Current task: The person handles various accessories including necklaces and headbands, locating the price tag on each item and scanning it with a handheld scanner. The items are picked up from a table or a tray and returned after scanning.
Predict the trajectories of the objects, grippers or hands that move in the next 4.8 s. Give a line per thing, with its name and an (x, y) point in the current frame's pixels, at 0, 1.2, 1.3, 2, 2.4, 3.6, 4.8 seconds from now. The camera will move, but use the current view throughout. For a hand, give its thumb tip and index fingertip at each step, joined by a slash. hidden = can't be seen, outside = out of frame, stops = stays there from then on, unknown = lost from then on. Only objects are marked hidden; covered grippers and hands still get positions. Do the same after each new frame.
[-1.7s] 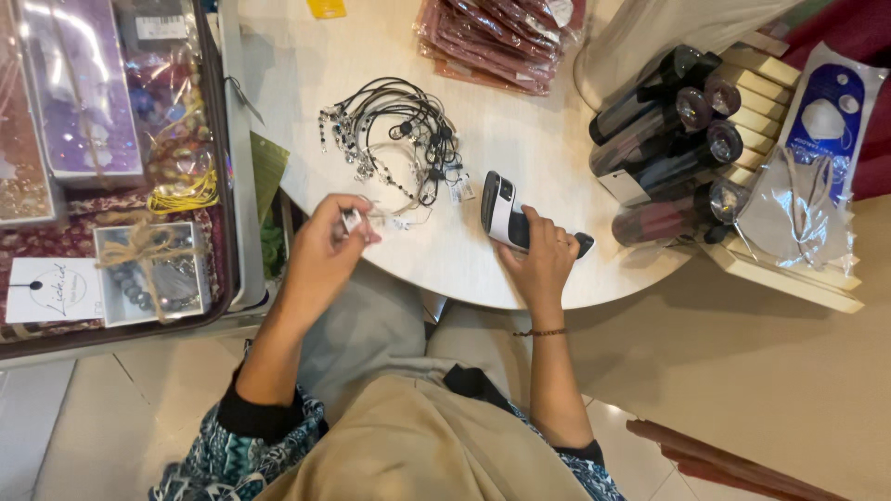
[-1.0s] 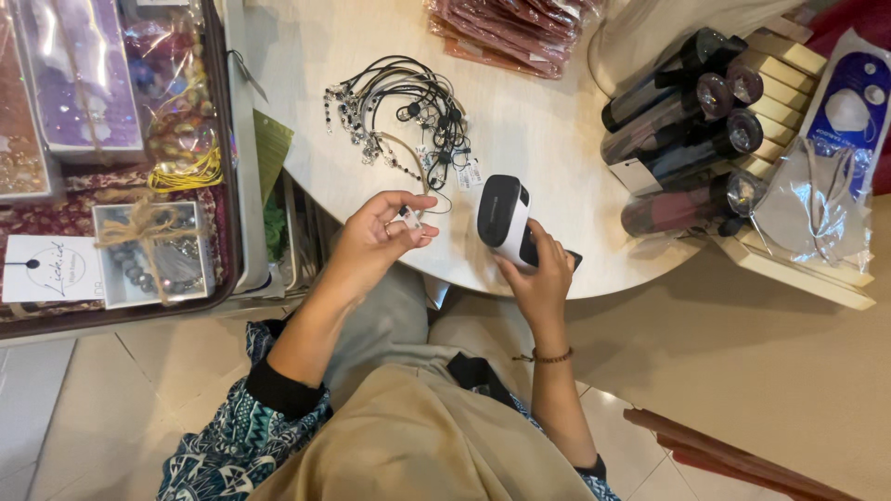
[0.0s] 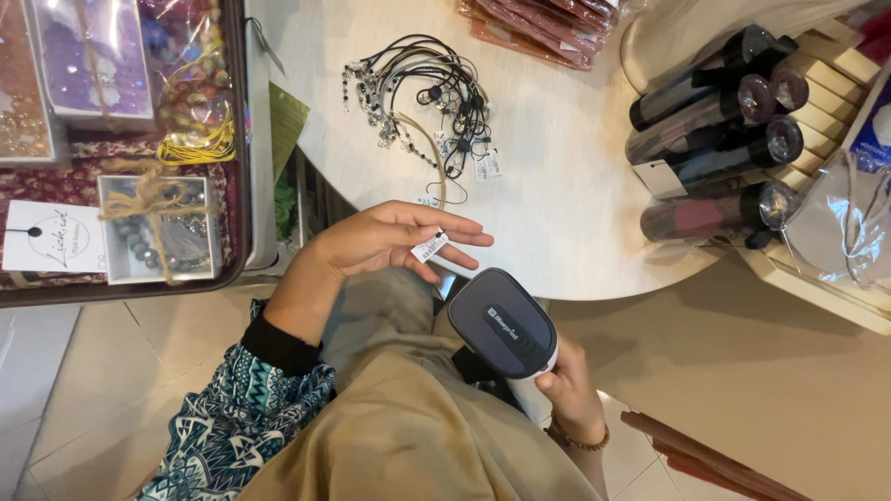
black and white barcode scanner: (504, 327) (505, 282) (518, 269) (543, 225) stops
tan cord necklace: (437, 170) (437, 167) (437, 167) (440, 176) (450, 237) (471, 207) outside
left hand: (439, 235)/(481, 232) (402, 235)/(449, 217) (392, 221)/(417, 209) (418, 218)/(413, 217) (463, 241)/(464, 237) (443, 262)/(448, 242) outside
right hand: (541, 373)/(514, 333) (503, 331)/(530, 278) (505, 308)/(536, 262) (519, 250)/(557, 217) (464, 260)/(473, 222) (496, 224)/(489, 221) outside

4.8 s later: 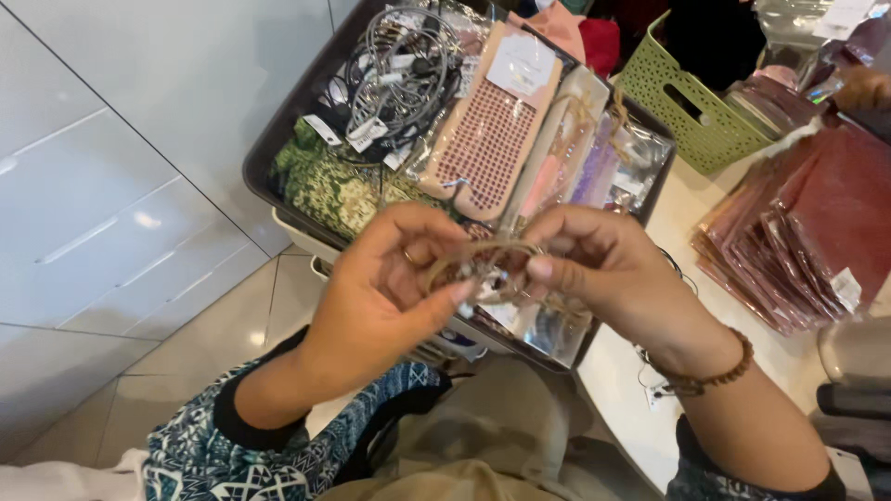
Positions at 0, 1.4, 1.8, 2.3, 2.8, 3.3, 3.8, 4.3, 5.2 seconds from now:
black and white barcode scanner: (723, 444) (723, 444) (723, 444) (723, 444) (723, 434) (726, 430) (717, 430) outside outside
tan cord necklace: (490, 267) (386, 89) stops
black cord necklace with toggle: (672, 318) (672, 318) (672, 318) (672, 318) (674, 317) (716, 329) (741, 365) (726, 358) (711, 371)
left hand: (472, 293)/(458, 240) (419, 248)/(414, 196) (539, 419)/(556, 415) (639, 431)/(659, 427) (644, 363)/(640, 347) (688, 361)/(686, 328) (705, 423)/(731, 340) (685, 404)/(726, 334) (664, 414)/(729, 378)
right hand: (526, 269)/(515, 266) (521, 213)/(494, 163) (763, 364)/(766, 330) (800, 488)/(829, 466) (694, 454)/(738, 438) (693, 451)/(739, 439) (685, 456)/(723, 431) outside outside

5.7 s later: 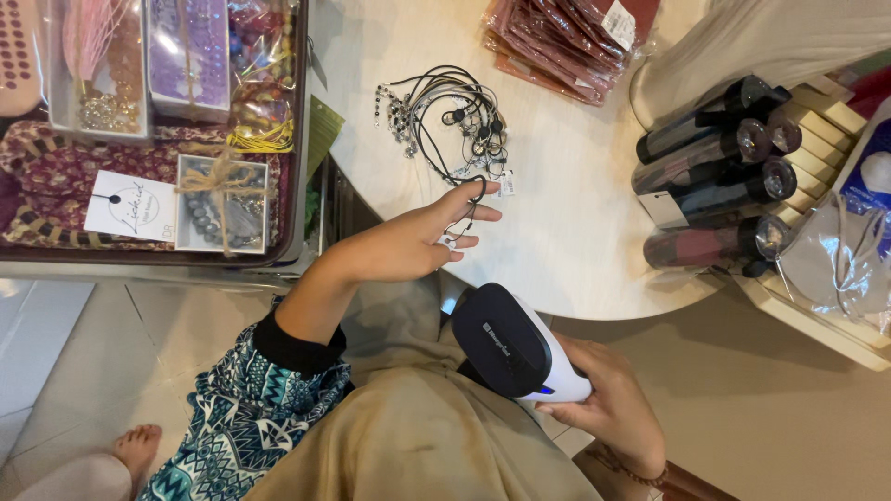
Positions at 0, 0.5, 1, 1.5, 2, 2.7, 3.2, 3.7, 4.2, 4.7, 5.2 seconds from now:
black and white barcode scanner: (515, 348) (520, 275) (533, 241) stops
black cord necklace with toggle: (462, 188) (454, 181) (442, 158) (492, 170) (524, 250) (368, 283) outside outside outside outside outside
left hand: (455, 250)/(498, 190) (443, 234)/(490, 193) (436, 183)/(459, 181) (451, 184)/(493, 202) (405, 247)/(424, 253) (331, 328)/(381, 278) outside outside outside outside (1, 229)/outside
right hand: (533, 406)/(533, 337) (527, 326)/(543, 282) (524, 277)/(550, 241) (465, 246)/(499, 195) (619, 260)/(590, 270) (384, 257)/(377, 276) outside outside outside outside outside

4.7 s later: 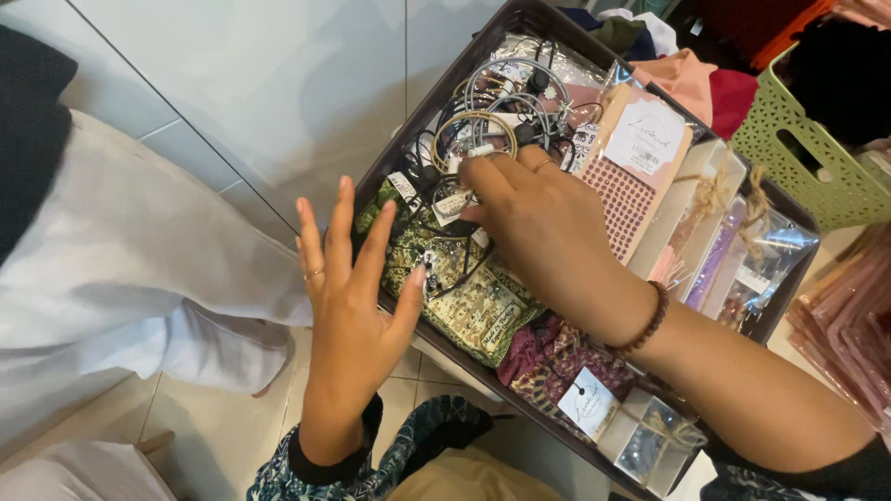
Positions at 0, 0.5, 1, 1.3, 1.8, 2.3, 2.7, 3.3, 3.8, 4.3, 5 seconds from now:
black cord necklace with beads: hidden hidden hidden hidden (758, 354) (769, 359) (890, 434) (711, 400) (667, 398) (663, 394) (681, 408)
left hand: (416, 270)/(395, 205) (508, 372)/(473, 288) (579, 477)/(564, 415) (605, 490)/(609, 490) (735, 392)/(757, 390) (759, 354)/(755, 352) outside (751, 350)/(749, 333) (708, 384)/(718, 368) (707, 385)/(706, 378) (735, 389)/(729, 388)
right hand: (468, 193)/(483, 199) (565, 298)/(585, 324) (841, 481)/(843, 498) outside outside outside outside outside outside outside outside

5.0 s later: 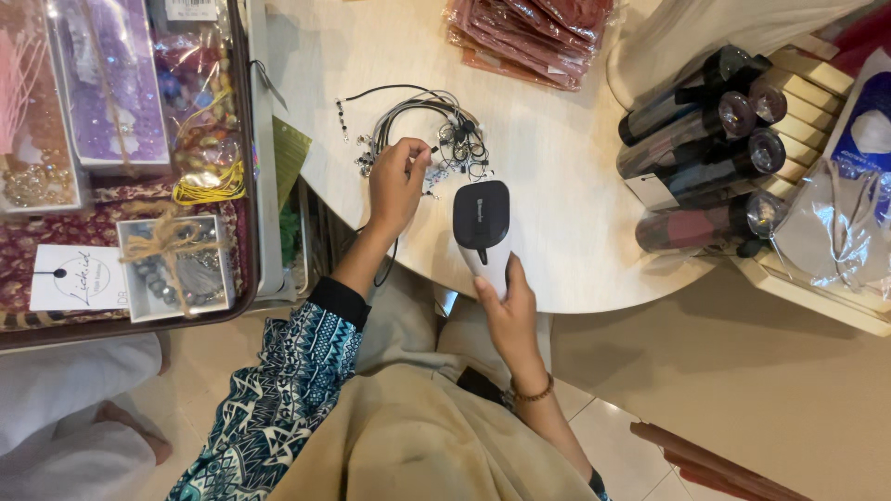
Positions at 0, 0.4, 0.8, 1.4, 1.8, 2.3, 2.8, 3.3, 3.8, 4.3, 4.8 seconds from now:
black and white barcode scanner: (483, 234) (481, 248) (479, 248) (447, 270) (442, 267) (440, 262) (504, 225) (516, 221) stops
black cord necklace with beads: (400, 202) (399, 207) (399, 207) (396, 207) (397, 208) (396, 209) (397, 209) (435, 241) (40, 321) hidden outside
left hand: (428, 152)/(427, 155) (425, 149)/(425, 151) (423, 150)/(421, 154) (416, 150)/(417, 150) (417, 151)/(418, 151) (417, 153)/(417, 152) (417, 150)/(418, 149) (415, 196)/(417, 186) outside outside outside
right hand: (474, 275)/(496, 245) (483, 278)/(472, 289) (481, 278)/(470, 289) (447, 305)/(433, 302) (433, 307)/(420, 299) (431, 309)/(433, 286) (487, 261)/(520, 227) (418, 310)/(406, 276) (103, 269)/(128, 297) unknown

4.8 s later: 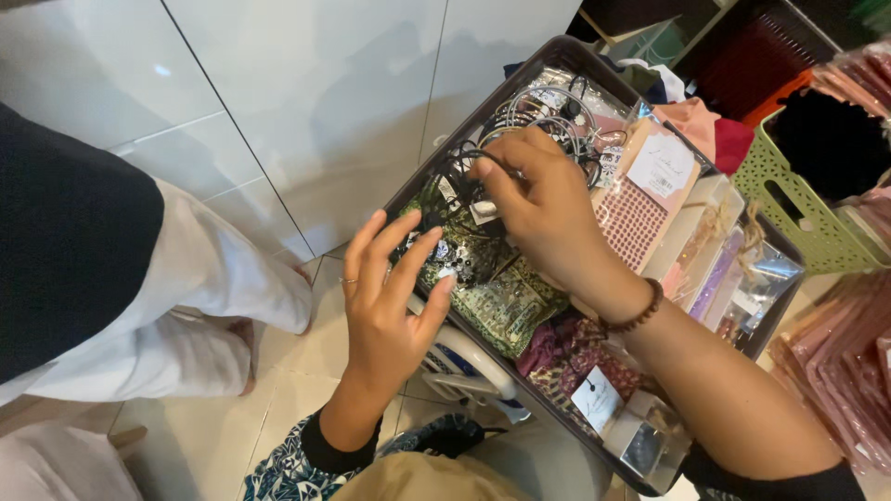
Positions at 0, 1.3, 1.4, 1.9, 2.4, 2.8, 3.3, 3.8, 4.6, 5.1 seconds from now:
black cord necklace with beads: (459, 195) (482, 226) (482, 226) hidden hidden hidden hidden hidden hidden hidden
gray cord necklace: (728, 381) (728, 381) (728, 381) (728, 381) (747, 402) outside (759, 478) (689, 438) (684, 433) (671, 437)
left hand: (452, 273)/(440, 233) outside/(609, 456) outside (722, 484)/(753, 487) (752, 388)/(750, 391) outside (810, 445)/(806, 445) (689, 452)/(701, 443) (687, 445)/(698, 435) (684, 438)/(709, 437)
right hand: (478, 163)/(471, 172) outside outside outside outside outside outside outside outside outside

